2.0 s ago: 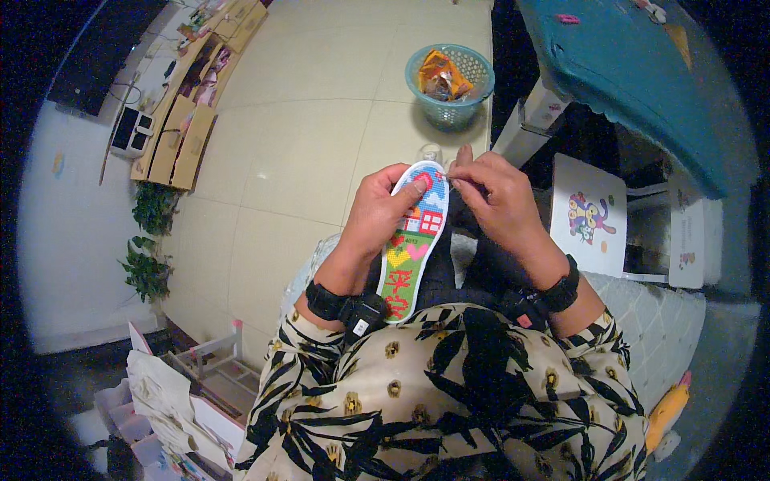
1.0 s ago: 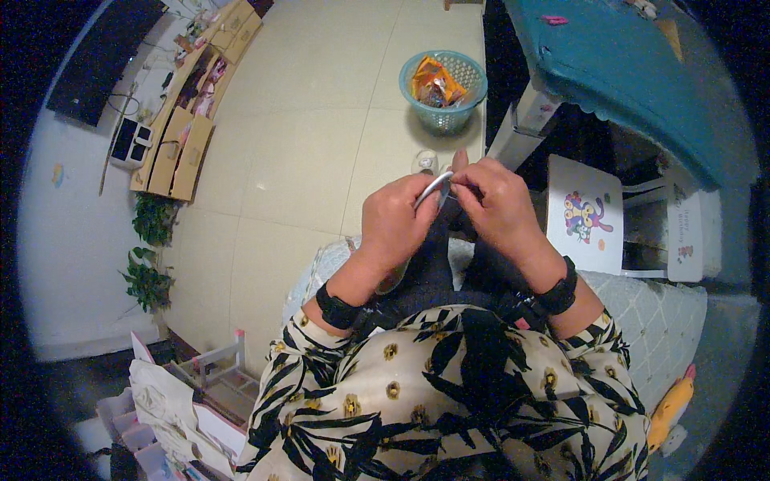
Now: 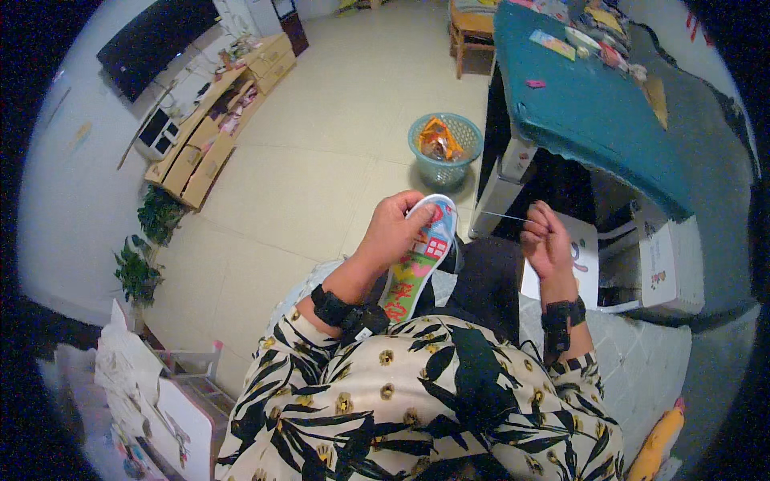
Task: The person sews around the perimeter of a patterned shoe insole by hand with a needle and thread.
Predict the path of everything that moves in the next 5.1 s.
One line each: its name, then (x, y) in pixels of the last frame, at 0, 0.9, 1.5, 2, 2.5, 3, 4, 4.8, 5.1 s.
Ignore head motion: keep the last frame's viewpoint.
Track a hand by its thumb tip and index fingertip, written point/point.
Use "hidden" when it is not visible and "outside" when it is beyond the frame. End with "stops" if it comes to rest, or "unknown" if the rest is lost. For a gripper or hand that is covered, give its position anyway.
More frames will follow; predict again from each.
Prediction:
colorful embroidered shoe insole: (421, 256) (416, 240) (410, 231) (431, 224) (431, 228) (376, 223) (424, 227) (426, 230) (433, 234)
sewing needle with light blue thread: (515, 218) (443, 175) (432, 172) (456, 177) (457, 179) (551, 160) (447, 179) (450, 183) (452, 189)
left hand: (434, 205)/(435, 216) (430, 182)/(447, 194) (420, 181)/(433, 191) (444, 179)/(450, 182) (449, 184)/(455, 182) (381, 181)/(379, 180) (425, 178)/(436, 182) (431, 185)/(435, 187) (440, 195)/(441, 196)
right hand: (547, 204)/(546, 210) (458, 186)/(454, 176) (445, 178)/(441, 171) (463, 179)/(457, 174) (466, 180)/(463, 171) (588, 148)/(586, 150) (457, 185)/(456, 181) stops

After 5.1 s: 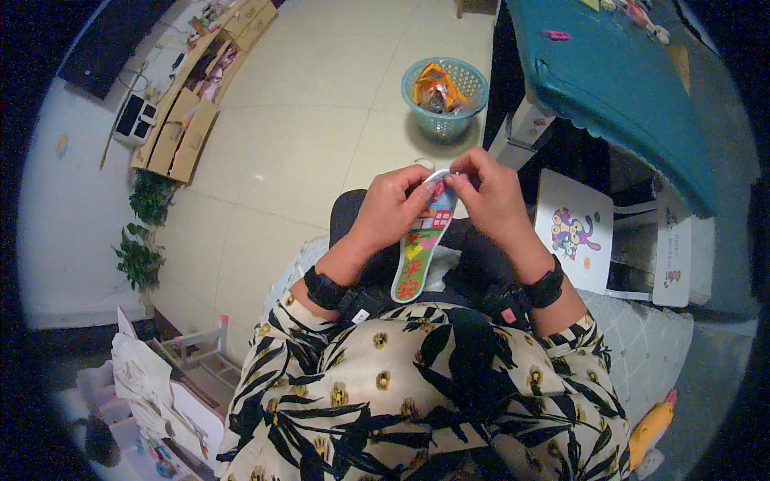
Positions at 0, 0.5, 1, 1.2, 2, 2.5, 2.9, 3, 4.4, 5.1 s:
colorful embroidered shoe insole: (425, 234) (434, 242) (438, 239) (437, 232) (406, 221) (389, 233) (389, 234) (391, 234) (406, 228) (406, 228)
sewing needle with light blue thread: (449, 178) hidden hidden hidden (553, 220) (412, 170) (413, 175) (413, 176) (469, 193) (446, 173)
left hand: (433, 186)/(436, 184) (442, 189)/(444, 194) (448, 191)/(447, 201) (449, 191)/(448, 197) (408, 163)/(415, 172) (403, 173)/(409, 191) (407, 180)/(417, 192) (407, 180)/(420, 190) (423, 178)/(431, 173) (415, 168)/(423, 167)
right hand: (453, 177)/(459, 172) (463, 179)/(455, 189) (471, 175)/(469, 182) (467, 182)/(465, 188) (570, 204)/(572, 209) (431, 176)/(425, 168) (429, 180)/(424, 172) (430, 181)/(426, 171) (488, 167)/(486, 167) (464, 179)/(459, 172)

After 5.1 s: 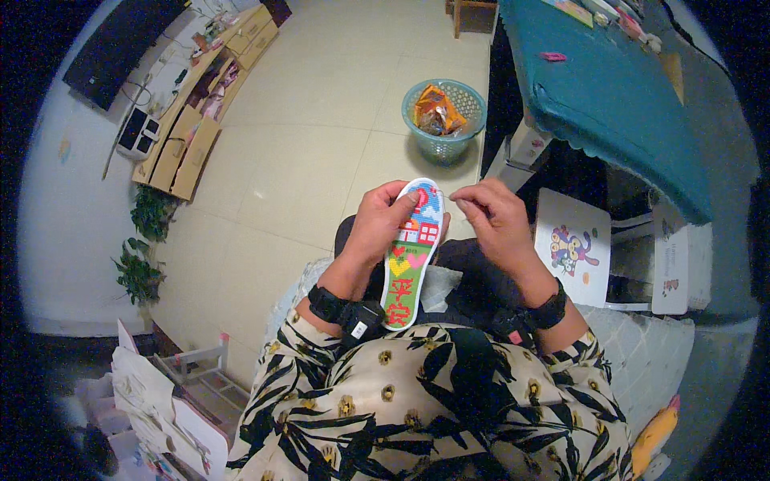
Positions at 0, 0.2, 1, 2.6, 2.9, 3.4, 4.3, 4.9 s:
colorful embroidered shoe insole: (410, 251) (413, 251) (420, 226) (393, 233) (390, 256) (394, 261) (409, 264) (360, 236)
sewing needle with light blue thread: (449, 198) (444, 197) (449, 201) (521, 223) (429, 202) (417, 203) (442, 204) (557, 191)
left hand: (419, 193)/(426, 192) (423, 195)/(431, 194) (433, 206)/(430, 200) (382, 180)/(390, 185) (404, 199)/(413, 215) (413, 200)/(411, 235) (428, 209)/(432, 205) (350, 187)/(349, 178)
right hand: (467, 204)/(461, 197) (457, 204)/(456, 197) (459, 207)/(459, 200) (538, 209)/(536, 213) (447, 205)/(442, 198) (435, 211)/(428, 201) (452, 211)/(449, 201) (595, 179)/(594, 179)

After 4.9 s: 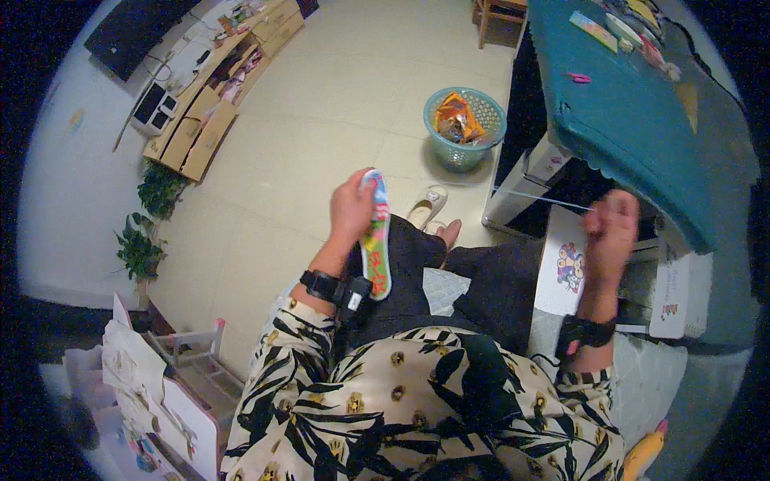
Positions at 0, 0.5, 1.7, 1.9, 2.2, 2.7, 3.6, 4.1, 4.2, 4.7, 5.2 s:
colorful embroidered shoe insole: (377, 233) (425, 252) (432, 256) (434, 256) (433, 255) (440, 258) (402, 232) (409, 256) (408, 257) (411, 260) (420, 258)
sewing needle with light blue thread: (575, 206) (485, 205) (466, 201) (467, 200) (467, 202) (469, 213) (572, 249) (465, 202) (442, 193) (441, 198) (451, 201)
left hand: (372, 183)/(371, 174) (437, 195)/(443, 195) (450, 203)/(452, 200) (451, 203)/(455, 201) (452, 205)/(454, 203) (463, 219)/(462, 212) (406, 181)/(409, 191) (428, 195)/(432, 211) (426, 198)/(431, 216) (424, 197)/(436, 221) (438, 204)/(449, 223)
right hand: (611, 198)/(610, 197) (496, 210)/(493, 203) (477, 208)/(475, 204) (479, 209)/(476, 202) (479, 211)/(476, 204) (477, 211)/(480, 211) (594, 234)/(593, 241) (483, 207)/(480, 202) (462, 205)/(458, 197) (458, 208)/(453, 198) (470, 212)/(464, 199)

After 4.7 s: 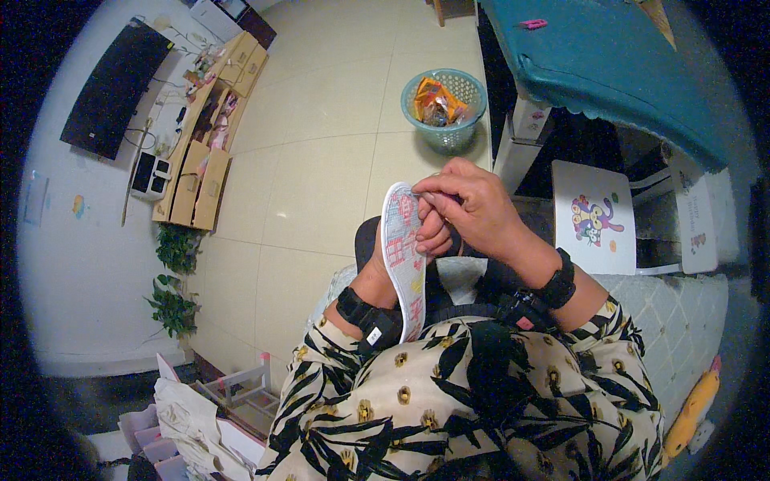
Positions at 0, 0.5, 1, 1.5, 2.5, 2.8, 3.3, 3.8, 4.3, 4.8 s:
colorful embroidered shoe insole: (405, 260) (413, 256) (426, 259) (381, 241) (425, 255) (425, 256) (426, 256) (426, 250) (449, 226) (445, 242)
sewing needle with light blue thread: (414, 192) (426, 193) (449, 188) (529, 169) (445, 191) (446, 192) (447, 192) (449, 193) (467, 188) (491, 204)
left hand: (403, 195)/(420, 215) (417, 198)/(433, 214) (435, 200)/(442, 189) (370, 189)/(370, 180) (429, 198)/(435, 194) (431, 198)/(436, 194) (431, 200)/(436, 196) (434, 200)/(435, 196) (444, 211)/(442, 206) (444, 213)/(443, 217)
right hand: (434, 198)/(426, 189) (449, 198)/(438, 187) (461, 190)/(455, 179) (554, 142)/(552, 142) (456, 198)/(456, 193) (458, 198)/(458, 193) (460, 199)/(459, 194) (462, 198)/(461, 194) (464, 186)/(471, 192) (509, 174)/(502, 174)

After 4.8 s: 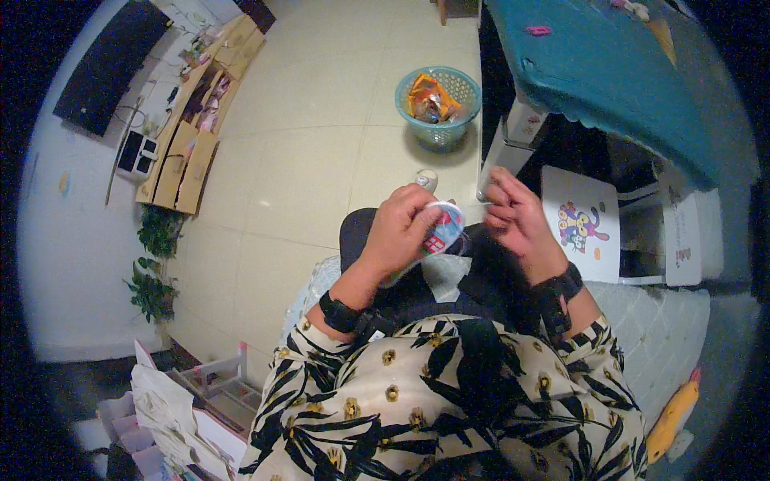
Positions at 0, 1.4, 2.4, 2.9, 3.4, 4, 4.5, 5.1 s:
colorful embroidered shoe insole: (436, 238) (393, 257) (412, 252) (384, 239) (401, 249) (408, 254) (413, 236) (420, 214)
sewing needle with light blue thread: (484, 203) (406, 190) (442, 180) (497, 200) (477, 190) (435, 190) (437, 189) (441, 189)
left hand: (437, 209)/(435, 212) (404, 194)/(406, 219) (428, 197)/(432, 191) (391, 185)/(394, 180) (406, 191)/(412, 189) (419, 195)/(424, 191) unknown
right hand: (505, 175)/(498, 174) (424, 196)/(418, 189) (450, 186)/(444, 175) (514, 162)/(512, 159) (485, 181)/(481, 181) (446, 196)/(446, 191) (447, 194)/(448, 190) (448, 193)/(453, 189)

